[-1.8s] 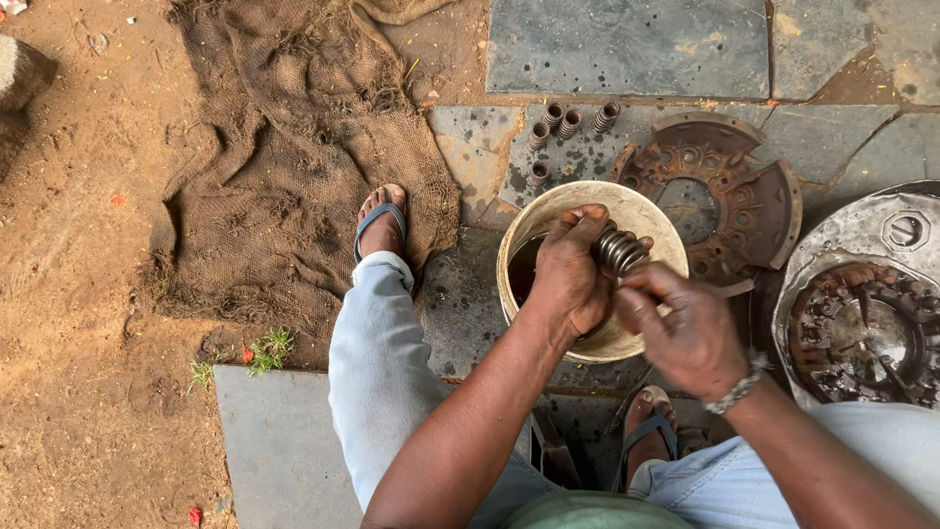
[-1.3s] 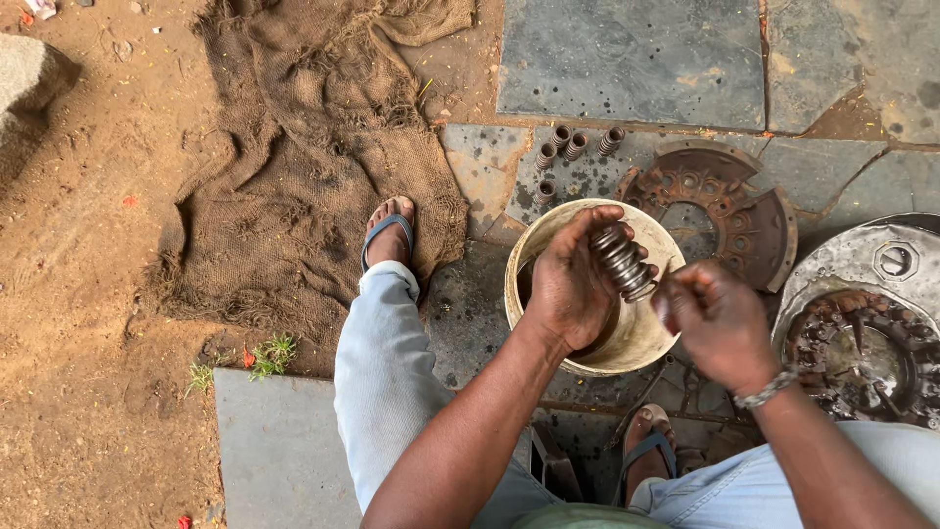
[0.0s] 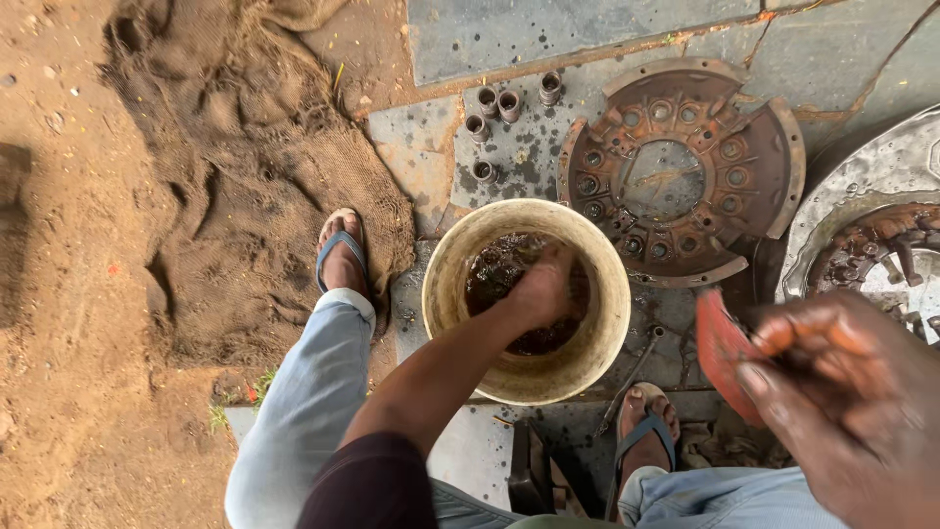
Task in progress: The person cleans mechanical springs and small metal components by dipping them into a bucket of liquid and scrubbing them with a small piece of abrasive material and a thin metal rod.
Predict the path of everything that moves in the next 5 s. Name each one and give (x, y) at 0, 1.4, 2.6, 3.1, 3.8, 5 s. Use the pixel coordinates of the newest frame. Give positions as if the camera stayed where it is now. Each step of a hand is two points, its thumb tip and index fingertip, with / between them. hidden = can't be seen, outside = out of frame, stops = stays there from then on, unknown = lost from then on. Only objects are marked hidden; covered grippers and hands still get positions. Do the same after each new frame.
shiny steel coil spring: hidden (543, 319) (542, 347) (566, 355) hidden (540, 335)
small piece of red sandpaper: (726, 353) (568, 253) hidden (578, 352) hidden (557, 326)
left hand: (565, 304)/(565, 260) (527, 372)/(500, 302) (572, 381)/(545, 342) (549, 369)/(537, 356) (536, 331)/(530, 315) (560, 373)/(561, 373)
right hand: (759, 365)/(771, 345) (553, 268)/(549, 263) (564, 387)/(566, 307) (573, 343)/(574, 336) (546, 386)/(558, 380) (571, 331)/(550, 303)

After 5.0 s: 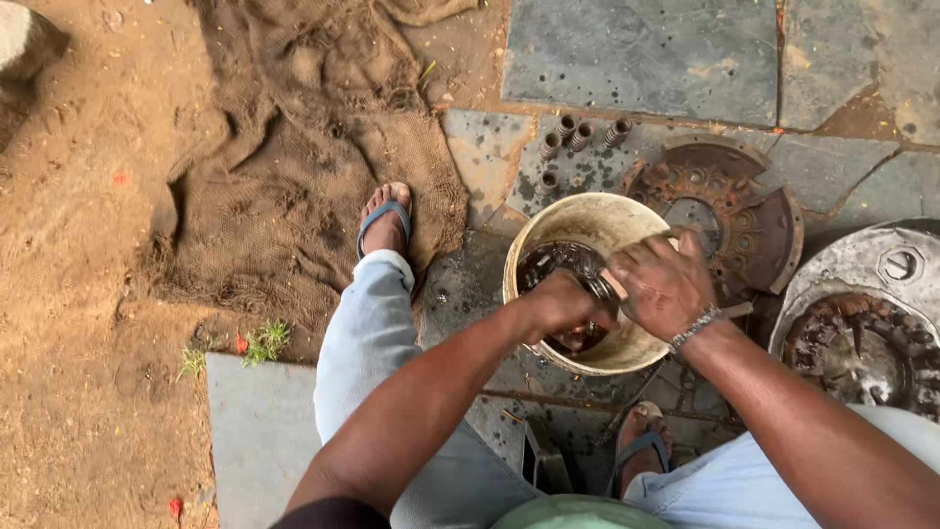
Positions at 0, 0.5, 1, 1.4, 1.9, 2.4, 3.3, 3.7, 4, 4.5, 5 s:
shiny steel coil spring: (599, 289) (594, 281) (637, 234) (635, 248) (618, 283) (615, 282) (599, 263) (596, 254) (593, 249) (590, 241) (541, 272)
small piece of red sandpaper: (614, 284) (607, 264) (601, 244) (705, 242) hidden hidden (728, 257) (718, 286) (758, 272) (754, 275) (718, 306)
left hand: (619, 317)/(612, 325) (610, 331)/(603, 328) (587, 259)/(568, 232) (636, 277)/(621, 234) (628, 301)/(609, 266) (608, 271)/(578, 282) (584, 254)/(579, 260) (550, 283)/(534, 270) (540, 304)/(543, 292) (591, 254)/(590, 225) (552, 279)/(540, 264)
right hand: (624, 289)/(612, 262) (615, 284)/(603, 275) (605, 268)/(589, 258) (653, 257)/(634, 222) (599, 323)/(635, 298) (632, 300)/(619, 270) (697, 278)/(687, 246) (707, 288)/(684, 241) (766, 283)/(739, 255) (748, 277)/(731, 241) (713, 311)/(696, 261)

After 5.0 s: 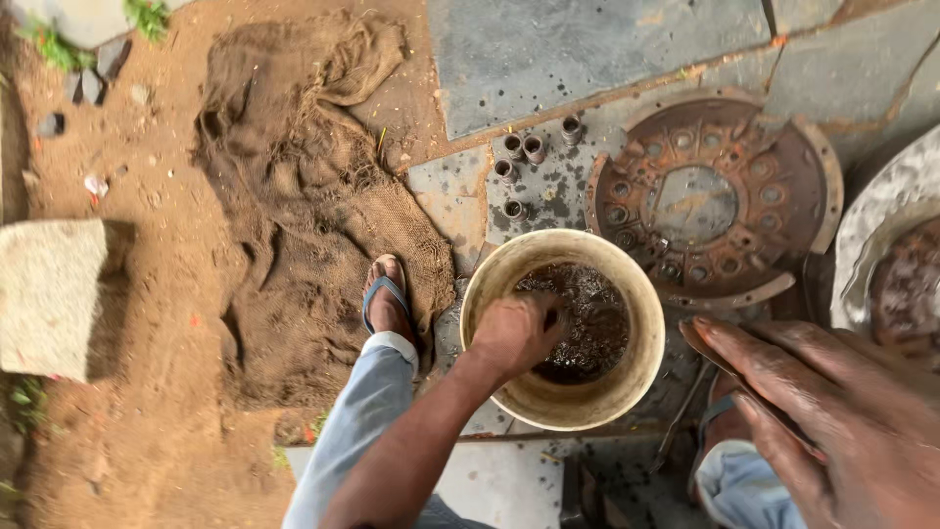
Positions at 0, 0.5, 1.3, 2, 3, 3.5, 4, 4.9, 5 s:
shiny steel coil spring: (549, 317) (552, 168) (565, 168) stops
dark oily coil spring: hidden hidden hidden hidden hidden (601, 341) (532, 294) (526, 329) (531, 327)
small piece of red sandpaper: (746, 385) (742, 395) (737, 407) (735, 398) (751, 383) (728, 367) (744, 335) hidden hidden
thin metal rod with wire bristle tip: (681, 411) (681, 411) (681, 411) (681, 411) (681, 411) (681, 411) (681, 411) (810, 336) (906, 316)
left hand: (563, 322)/(552, 303) (554, 176)/(550, 152) (582, 241)/(569, 245) (581, 348)/(586, 335) (600, 345)/(607, 327) (596, 367)/(593, 343) (563, 306)/(540, 281) (512, 301)/(535, 287) (511, 289)/(543, 290)
right hand: (738, 392)/(712, 317) (734, 456)/(718, 389) (755, 440)/(733, 374) (759, 468)/(732, 389) (793, 449)/(776, 391) (721, 387)/(711, 329) (731, 342)/(731, 334) (790, 328)/(814, 324) (867, 292)/(896, 296)

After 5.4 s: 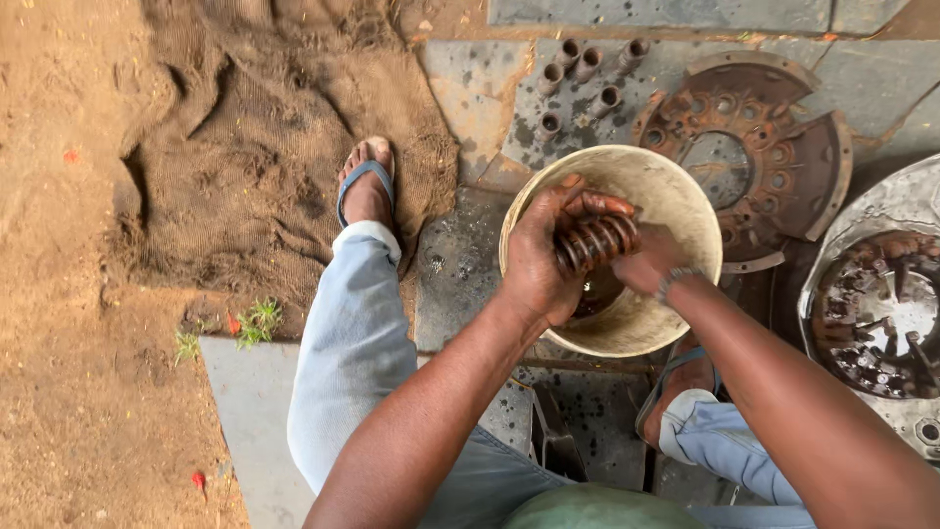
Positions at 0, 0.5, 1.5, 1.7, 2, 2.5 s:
dark oily coil spring: (595, 241) (571, 198) (627, 198) (630, 203) (635, 205) (622, 211)
thin metal rod with wire bristle tip: hidden hidden (840, 310) (855, 312) (861, 304) (931, 332)
left hand: (563, 180)/(613, 199) (503, 130)/(583, 145) (523, 124)/(633, 148) (536, 122)/(636, 151) (538, 125)/(640, 150) (509, 136)/(625, 155)
right hand: (614, 254)/(635, 245) (614, 261)/(620, 248) (719, 267)/(711, 252) (668, 253)/(661, 231) (703, 254)/(692, 246) (809, 216)/(790, 240)

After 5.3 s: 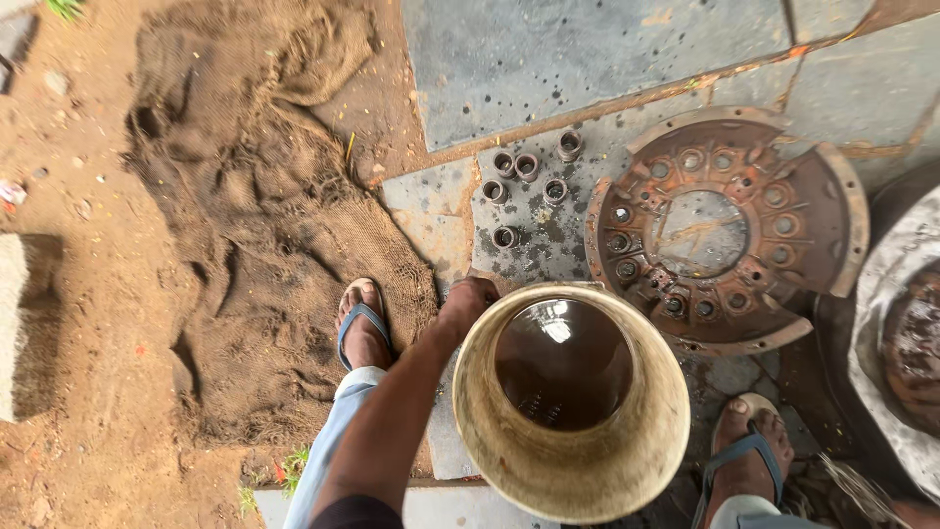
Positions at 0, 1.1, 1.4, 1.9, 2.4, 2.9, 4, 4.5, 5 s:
dark oily coil spring: hidden (501, 518) (512, 478) (533, 489) (535, 518) (513, 481) (531, 481) (543, 500) (551, 494)
thin metal rod with wire bristle tip: (867, 500) outside outside outside outside outside outside outside outside
left hand: (496, 304)/(492, 303) (380, 430)/(515, 456) (379, 410)/(507, 400) (397, 425)/(540, 398) (379, 478)/(541, 402) (361, 415)/(516, 395) (386, 421)/(536, 406) (403, 455)/(546, 393) (409, 419)/(554, 415)
right hand: (859, 480)/(851, 453) outside outside outside outside outside outside outside outside

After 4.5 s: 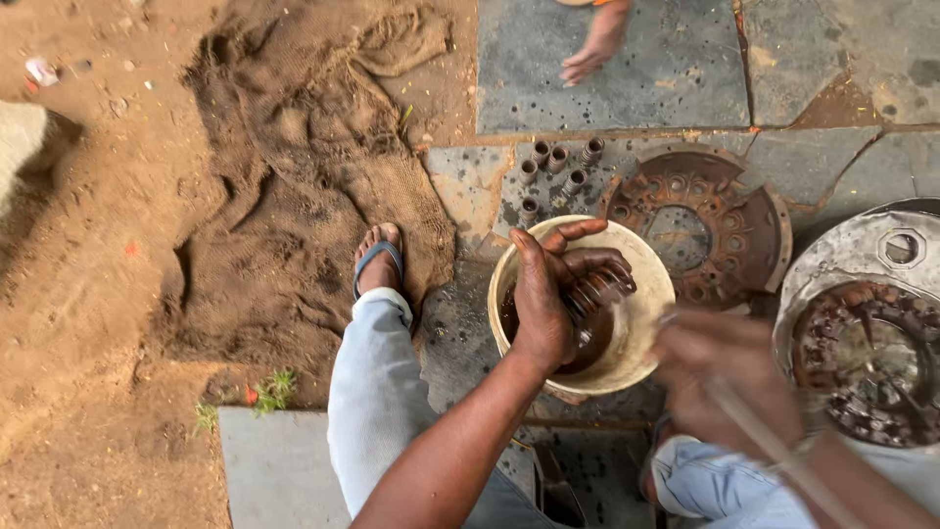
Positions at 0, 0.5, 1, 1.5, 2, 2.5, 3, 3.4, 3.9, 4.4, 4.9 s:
dark oily coil spring: (593, 291) (594, 299) (583, 288) (588, 278) (604, 294) (590, 297) (596, 297) (594, 310) (600, 303) (603, 299) (594, 305)
thin metal rod with wire bristle tip: (734, 411) (817, 342) (769, 357) (783, 330) (780, 335) (826, 278) (788, 292) (838, 321) (791, 326) (760, 394) (807, 358)
left hand: (510, 242)/(597, 232) (503, 237)/(598, 252) (488, 235)/(584, 250) (508, 227)/(600, 238) (538, 229)/(630, 258) (519, 232)/(611, 268) (521, 232)/(615, 270) (521, 235)/(611, 272) (536, 240)/(620, 279) (538, 230)/(622, 273) (525, 233)/(615, 274)
right hand: (664, 318)/(665, 326) (696, 304)/(694, 312) (716, 304)/(712, 315) (700, 304)/(685, 314) (674, 308)/(664, 288) (729, 278)/(708, 280) (702, 295)/(688, 305) (720, 289)/(703, 301) (694, 309)/(682, 320) (711, 319)/(689, 320) (694, 316)/(687, 332)

